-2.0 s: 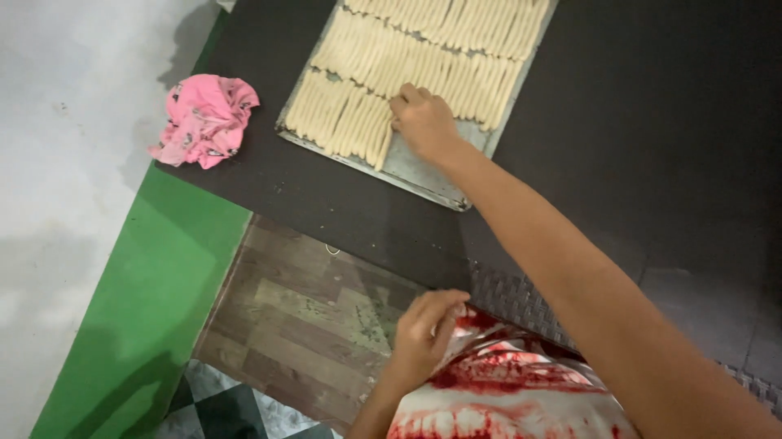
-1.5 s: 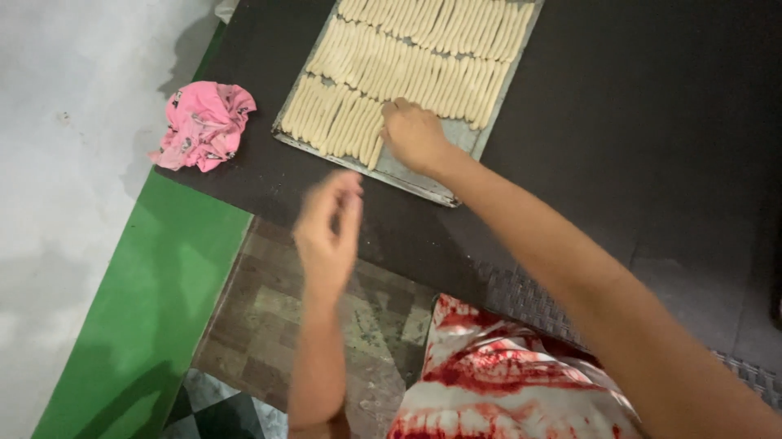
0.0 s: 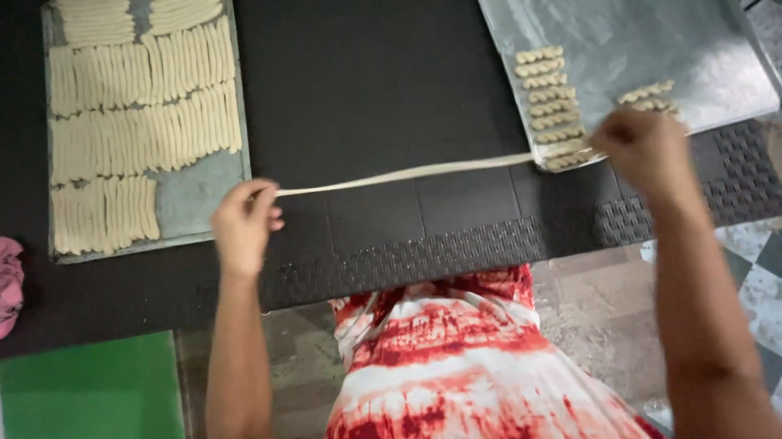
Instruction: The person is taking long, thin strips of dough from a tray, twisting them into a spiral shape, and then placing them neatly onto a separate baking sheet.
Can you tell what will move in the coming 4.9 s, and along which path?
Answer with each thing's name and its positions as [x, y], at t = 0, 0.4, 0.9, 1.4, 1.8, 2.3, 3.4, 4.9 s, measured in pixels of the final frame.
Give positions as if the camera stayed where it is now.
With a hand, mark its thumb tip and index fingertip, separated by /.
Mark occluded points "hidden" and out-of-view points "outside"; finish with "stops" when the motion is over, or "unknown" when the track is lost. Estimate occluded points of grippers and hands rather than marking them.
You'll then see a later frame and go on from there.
thin dough strip: [428, 169] [427, 165] [446, 136] [467, 147] [455, 152] [449, 233] [460, 182] hidden
left hand: [270, 191]/[274, 188] [424, 141]/[428, 122] [446, 104]/[448, 100] [377, 120]/[378, 125] [409, 68]/[393, 37] [366, 236]/[369, 212] [370, 200]/[368, 171] [502, 160]/[503, 145]
right hand: [593, 141]/[594, 136] [426, 117]/[456, 110] [441, 172]/[431, 142] [562, 172]/[557, 165] [526, 193]/[522, 170] [522, 266]/[523, 245] [551, 190]/[569, 157] [499, 142]/[491, 134]

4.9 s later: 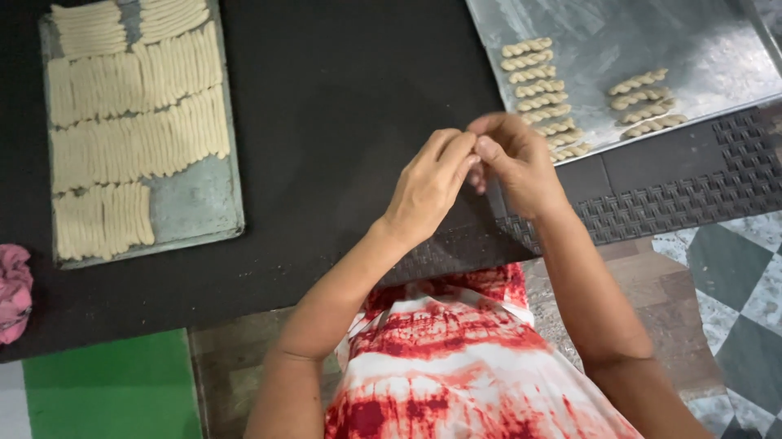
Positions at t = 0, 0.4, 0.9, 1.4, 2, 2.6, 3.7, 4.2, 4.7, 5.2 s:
thin dough strip: hidden [559, 110] [628, 68] hidden hidden hidden [620, 72] stops
thin dough strip: [145, 215] [145, 215] [145, 215] [145, 215] [145, 215] [138, 220] [417, 154] [394, 147] [391, 141] [399, 185]
left hand: [477, 157]/[477, 142] [542, 114]/[546, 102] [589, 74]/[596, 64] [534, 162]/[532, 154] [287, 303]/[298, 295] [160, 313]/[175, 294] [252, 178]/[252, 177] [214, 169]/[222, 171] [297, 128]/[305, 127] [262, 156]/[267, 155]
right hand: [477, 139]/[471, 129] [594, 101]/[595, 94] [660, 46]/[673, 34] [594, 101]/[604, 91] [211, 149]/[211, 157] [152, 195]/[153, 200] [605, 124]/[606, 125] [593, 111]/[597, 125] [483, 105]/[478, 100] [542, 108]/[545, 107]

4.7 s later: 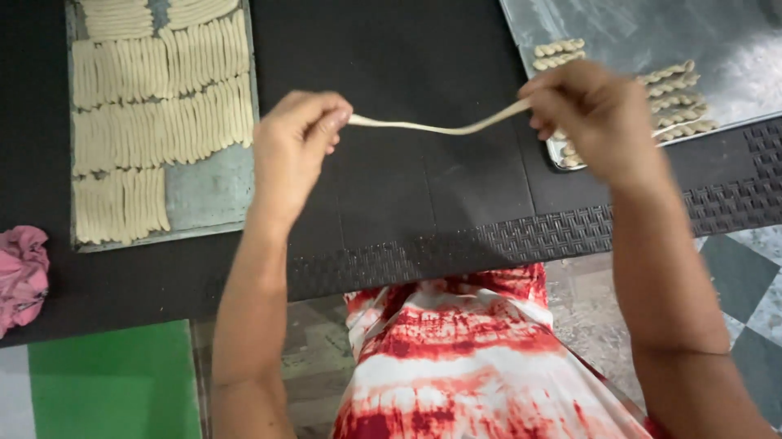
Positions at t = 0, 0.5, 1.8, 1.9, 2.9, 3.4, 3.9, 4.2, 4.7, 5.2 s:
thin dough strip: [440, 129] [435, 178] [469, 137] [475, 145] [450, 221] [470, 135] [460, 169] [437, 168] [448, 169] [463, 145]
left hand: [343, 113]/[350, 113] [297, 142]/[301, 141] [392, 110]/[393, 110] [385, 130]/[392, 123] [365, 209]/[379, 189] [417, 68]/[407, 42] [380, 184]/[372, 149] [376, 167]/[384, 151] [447, 158]/[451, 147] [460, 152]/[458, 142]
right hand: [531, 98]/[526, 92] [581, 106]/[584, 105] [569, 161]/[567, 160] [560, 168]/[562, 165] [513, 258]/[518, 240] [513, 187]/[518, 168] [539, 189]/[553, 164] [503, 166]/[505, 142] [464, 154]/[465, 133] [464, 147]/[479, 130]

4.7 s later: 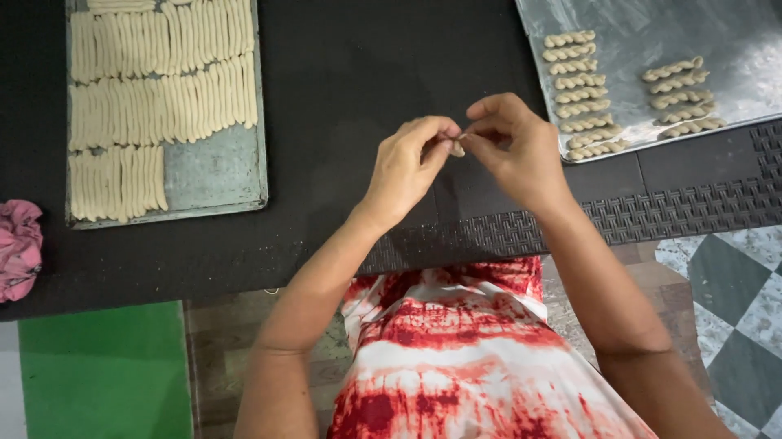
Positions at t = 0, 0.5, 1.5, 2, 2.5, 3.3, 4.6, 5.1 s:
thin dough strip: [457, 146] [469, 134] [568, 35] [571, 32] stops
thin dough strip: [250, 90] [250, 90] [250, 90] [250, 90] [250, 90] [250, 90] [257, 113] [219, 93]
left hand: [453, 142]/[457, 131] [467, 137]/[465, 126] [533, 26]/[531, 26] [486, 114]/[495, 81] [311, 282]/[322, 265] [276, 273]/[284, 253] [186, 203]/[186, 185] [131, 148]/[133, 124]
right hand: [470, 139]/[472, 117] [471, 132]/[486, 115] [604, 11]/[608, 7] [520, 65]/[539, 29] [276, 67]/[257, 56] [261, 69]/[262, 65] [249, 117]/[248, 84] [219, 46]/[198, 65]

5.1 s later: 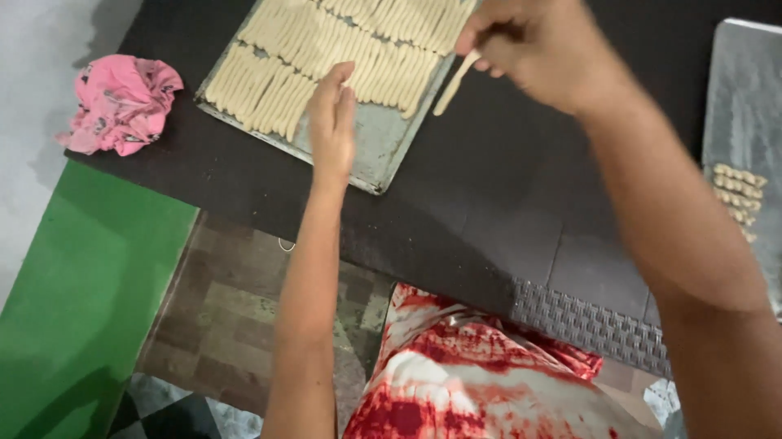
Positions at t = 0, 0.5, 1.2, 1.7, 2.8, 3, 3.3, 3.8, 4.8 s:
thin dough strip: [456, 83] [572, 194] [606, 207] [611, 199] [664, 203] [658, 214] [623, 218] [610, 272] [623, 209]
left hand: [348, 88]/[354, 65] [516, 201]/[523, 191] [430, 140]/[428, 142] [440, 141]/[433, 156] [667, 169]/[688, 162] [578, 148]/[579, 150] [542, 159]/[556, 157] [544, 236]/[566, 180] [616, 132]/[624, 96]
right hand: [493, 46]/[463, 52] [604, 188]/[608, 166] outside outside [639, 227]/[629, 212] [736, 280]/[727, 288] [683, 281]/[686, 271] [647, 327]/[668, 299] [648, 280]/[652, 255]

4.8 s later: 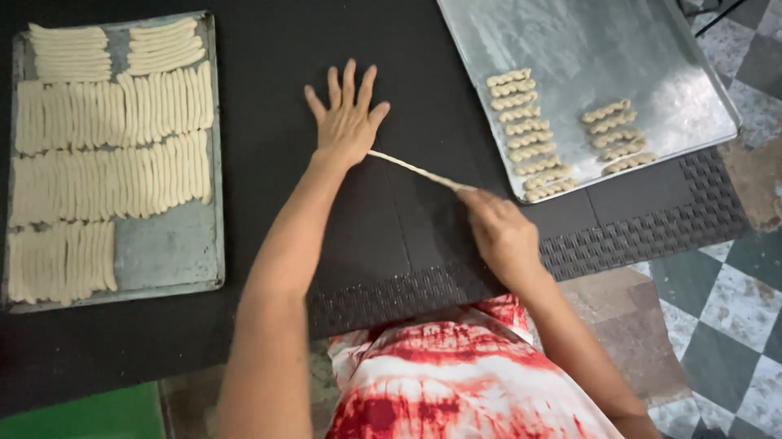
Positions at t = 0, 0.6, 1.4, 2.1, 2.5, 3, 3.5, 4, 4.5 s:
thin dough strip: [418, 169] [404, 197] [411, 169] [441, 165] [473, 88] [506, 63] stops
thin dough strip: [204, 167] [204, 167] [204, 167] [204, 167] [204, 167] [204, 167] [204, 167] [204, 167] [167, 189]
left hand: [384, 103]/[372, 68] [336, 206]/[341, 194] [410, 174]/[396, 177] [444, 171]/[446, 147] [445, 98]/[442, 96] [490, 61]/[480, 60] [393, 235]/[398, 211] [316, 286]/[318, 269] [169, 262]/[160, 247]
right hand: [477, 213]/[464, 193] [471, 186]/[467, 161] [419, 168]/[422, 141] [442, 145]/[441, 155] [505, 72]/[502, 73] [523, 49]/[524, 54] [373, 86]/[364, 79] [213, 127]/[232, 130] [155, 157]/[152, 143]

